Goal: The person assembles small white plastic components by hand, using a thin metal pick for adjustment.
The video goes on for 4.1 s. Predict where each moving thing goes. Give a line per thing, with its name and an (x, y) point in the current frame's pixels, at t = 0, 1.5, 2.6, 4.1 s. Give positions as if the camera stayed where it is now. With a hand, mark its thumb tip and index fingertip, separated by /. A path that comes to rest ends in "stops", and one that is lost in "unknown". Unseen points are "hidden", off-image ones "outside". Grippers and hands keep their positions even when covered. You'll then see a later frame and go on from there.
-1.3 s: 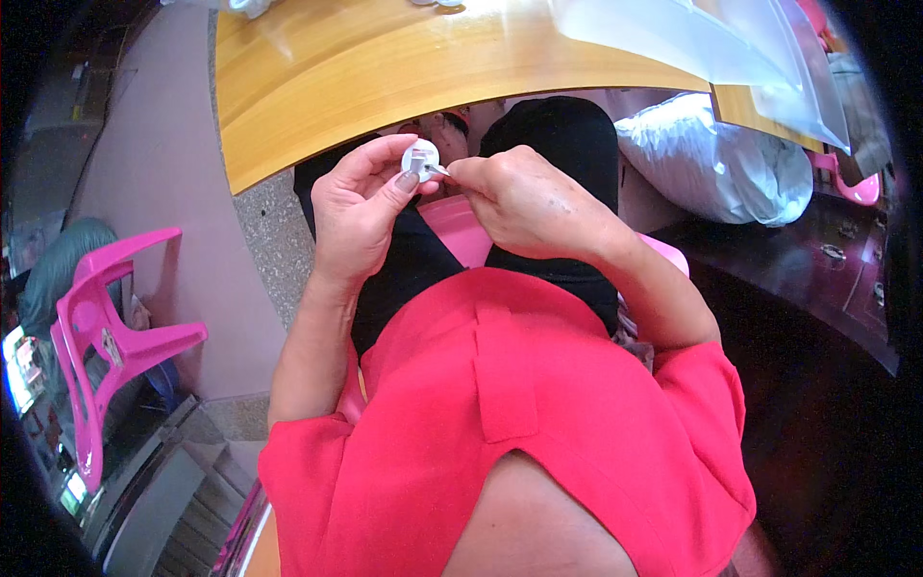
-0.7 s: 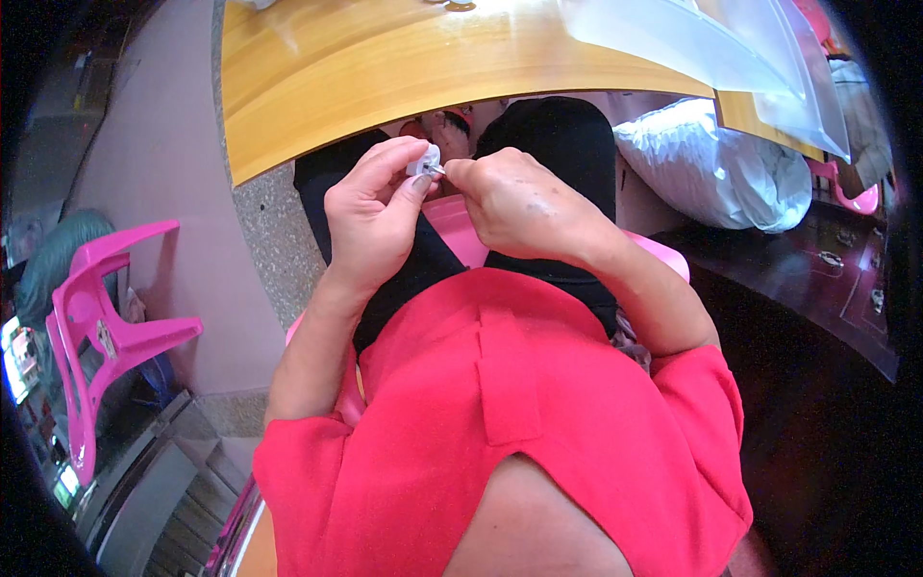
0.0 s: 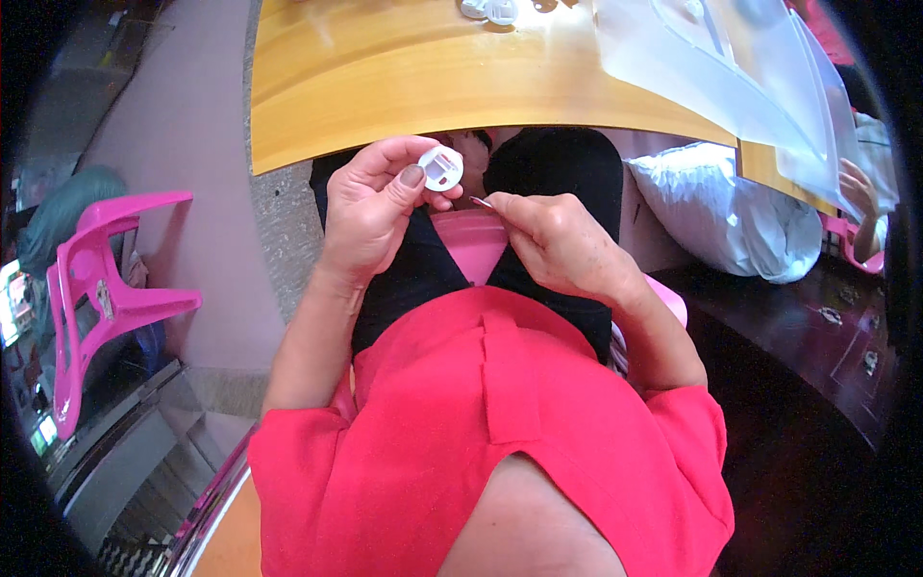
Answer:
thin metal pick with clear handle: (483, 202) (493, 229) (510, 182) (470, 232)
small round white plastic component: (441, 167) (486, 225) hidden hidden
left hand: (424, 169)/(437, 146) (479, 217)/(496, 205) outside (433, 241)/(433, 184)
right hand: (513, 228)/(503, 214) (512, 257)/(520, 239) (536, 203)/(543, 204) (509, 249)/(470, 209)

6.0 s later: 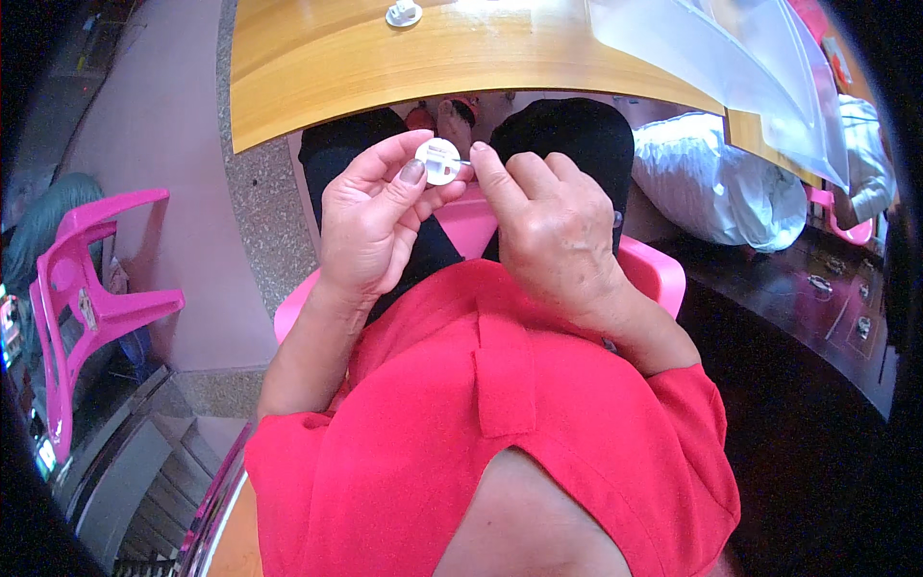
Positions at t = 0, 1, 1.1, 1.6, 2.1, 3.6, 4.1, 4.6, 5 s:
thin metal pick with clear handle: (464, 163) (467, 165) (466, 165) (461, 170) (467, 186) (461, 166) (467, 162) (462, 175) (457, 183)
small round white plastic component: (437, 162) (447, 169) (446, 169) (446, 176) (455, 192) (443, 162) (444, 162) (448, 170) (447, 175)
left hand: (416, 165)/(432, 137) (424, 174)/(439, 141) (424, 173)/(439, 141) (429, 182)/(441, 149) (435, 198)/(452, 165) (433, 174)/(436, 137) (434, 176)/(437, 136) (443, 179)/(446, 144) (442, 181)/(447, 151)
right hand: (513, 198)/(488, 149) (520, 200)/(489, 150) (519, 198)/(490, 148) (507, 209)/(486, 156) (511, 221)/(492, 174) (487, 203)/(480, 176) (509, 197)/(484, 157) (505, 208)/(482, 167) (492, 207)/(488, 170)

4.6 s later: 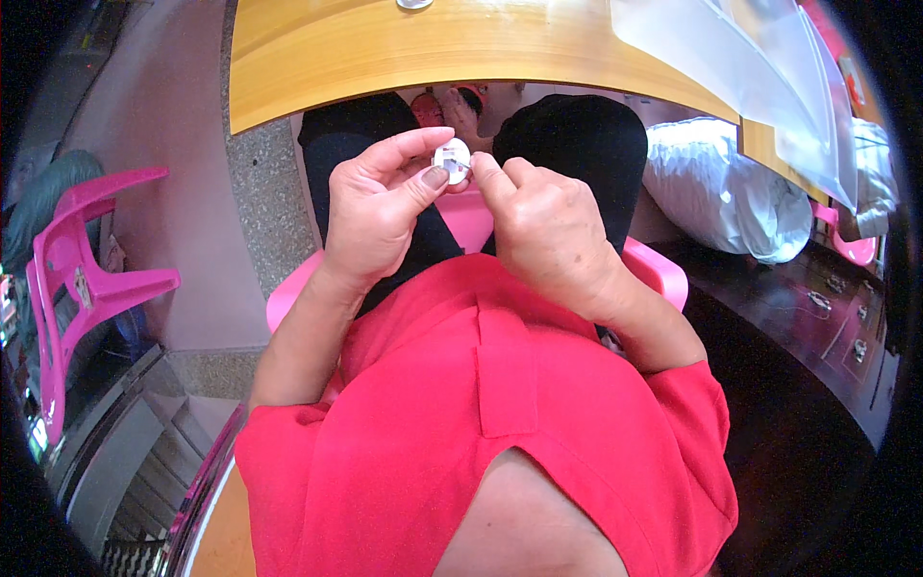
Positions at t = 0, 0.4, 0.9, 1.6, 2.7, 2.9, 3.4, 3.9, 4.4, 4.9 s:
thin metal pick with clear handle: (466, 167) (459, 175) (484, 165) (472, 178) (468, 157) (474, 159) (466, 170) (482, 176) (465, 210) (499, 145)
small round white plastic component: (451, 162) (449, 166) (451, 163) (457, 170) (447, 161) (450, 164) (452, 172) (452, 183) (455, 202) (425, 132)
left hand: (445, 172)/(450, 134) (444, 173)/(451, 141) (430, 161)/(454, 129) (447, 174)/(462, 139) (430, 157)/(445, 135) (429, 159)/(450, 137) (434, 168)/(452, 145) (430, 169)/(461, 152) (442, 188)/(472, 176) (403, 112)/(424, 100)
right hand: (508, 205)/(487, 160) (495, 203)/(493, 163) (533, 203)/(508, 158) (511, 218)/(499, 186) (512, 199)/(494, 149) (517, 197)/(497, 145) (500, 205)/(497, 157) (533, 220)/(510, 166) (504, 244)/(494, 196) (546, 192)/(530, 147)

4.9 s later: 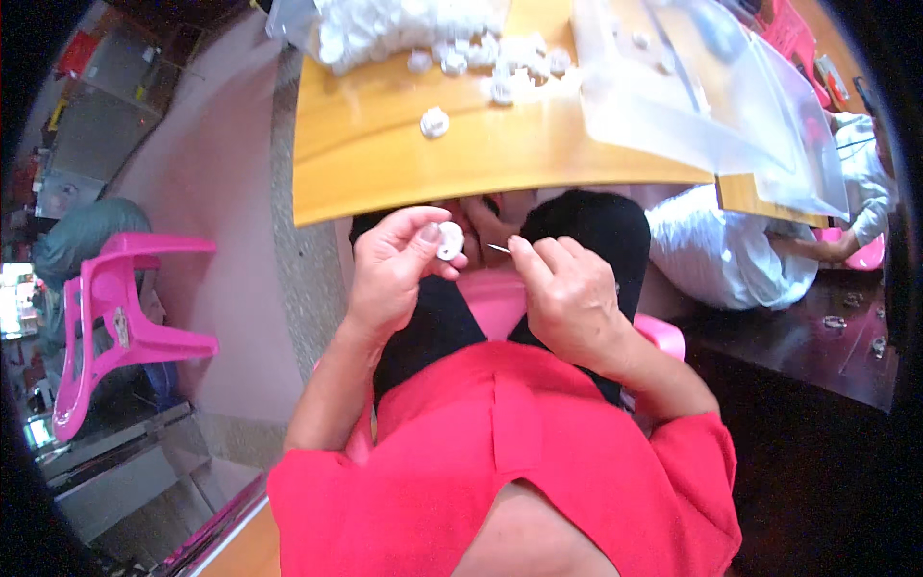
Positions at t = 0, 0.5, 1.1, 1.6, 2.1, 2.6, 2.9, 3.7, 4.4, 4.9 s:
thin metal pick with clear handle: (500, 248) (513, 259) (500, 261) (478, 268) (448, 316) (454, 313) (456, 317) (452, 306) stops
small round white plastic component: (434, 123) (434, 123) (431, 128) (459, 291) (448, 299) (438, 307) (439, 309) (438, 307) (440, 299) (441, 300)
left hand: (433, 226)/(448, 217) (373, 3)/outside (439, 138)/(428, 121) (439, 294)/(460, 277) (451, 335)/(464, 308) (423, 324)/(435, 283) (425, 326)/(437, 284) (429, 322)/(439, 289) (428, 308)/(439, 277) (429, 310)/(440, 280)
right hand: (537, 279)/(521, 248) (534, 279)/(523, 270) (521, 279)/(510, 270) (480, 293)/(475, 275) (471, 348)/(469, 331) (494, 331)/(461, 305) (494, 329)/(460, 305) (491, 325)/(458, 299) (501, 323)/(474, 290) (486, 327)/(472, 290)

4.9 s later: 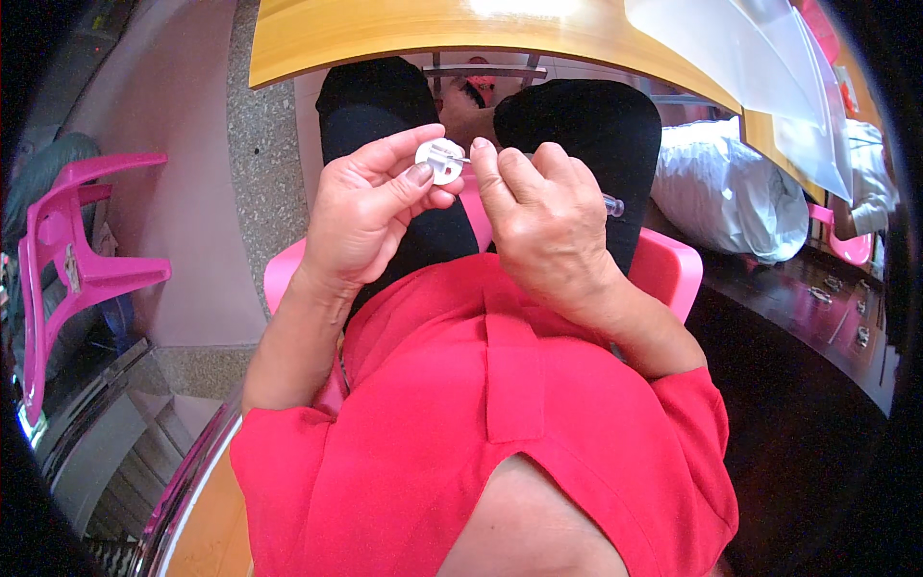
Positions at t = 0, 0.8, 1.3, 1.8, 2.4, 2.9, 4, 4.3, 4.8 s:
thin metal pick with clear handle: (463, 160) (468, 183) (474, 172) (474, 159) (470, 172) (471, 174) (462, 169) (461, 174) (458, 176)
small round white plastic component: (438, 162) (452, 184) (455, 178) (454, 170) (449, 173) (451, 179) (446, 162) stops
left hand: (426, 169)/(442, 131) (447, 192)/(461, 156) (442, 184)/(459, 145) (440, 181)/(455, 138) (437, 179)/(452, 140) (443, 187)/(454, 148) (443, 180)/(444, 135) (447, 184)/(448, 140) (446, 185)/(442, 145)
right hand: (502, 199)/(488, 145) (511, 216)/(494, 173) (501, 205)/(508, 168) (502, 197)/(507, 153) (510, 206)/(504, 155) (512, 203)/(505, 174) (493, 215)/(482, 168) (490, 213)/(485, 180) (491, 203)/(498, 182)

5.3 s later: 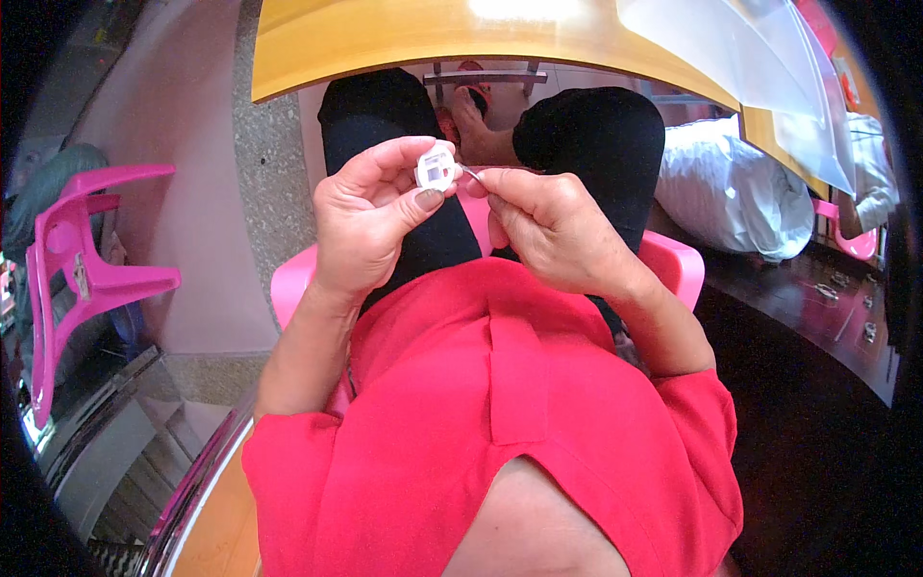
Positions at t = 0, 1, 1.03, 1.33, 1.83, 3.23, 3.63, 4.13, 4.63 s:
thin metal pick with clear handle: (472, 173) (457, 185) (457, 185) (456, 185) (454, 182) (454, 176) (455, 189) (493, 154) (531, 127)
small round white plastic component: (436, 169) (441, 175) (441, 175) (440, 178) (437, 174) (435, 164) (446, 183) (459, 162) hidden
left hand: (441, 193)/(435, 144) (446, 198)/(441, 150) (447, 198)/(442, 151) (446, 199)/(441, 154) (443, 193)/(438, 149) (419, 168)/(438, 131) (437, 185)/(459, 153) (462, 159)/(469, 137) unknown
right hand: (500, 207)/(485, 202) (476, 209)/(459, 214) (476, 209)/(458, 214) (480, 214)/(460, 200) (479, 211)/(463, 208) (502, 207)/(484, 185) (508, 218)/(487, 201) (541, 193)/(526, 167) (558, 151)/(548, 152)

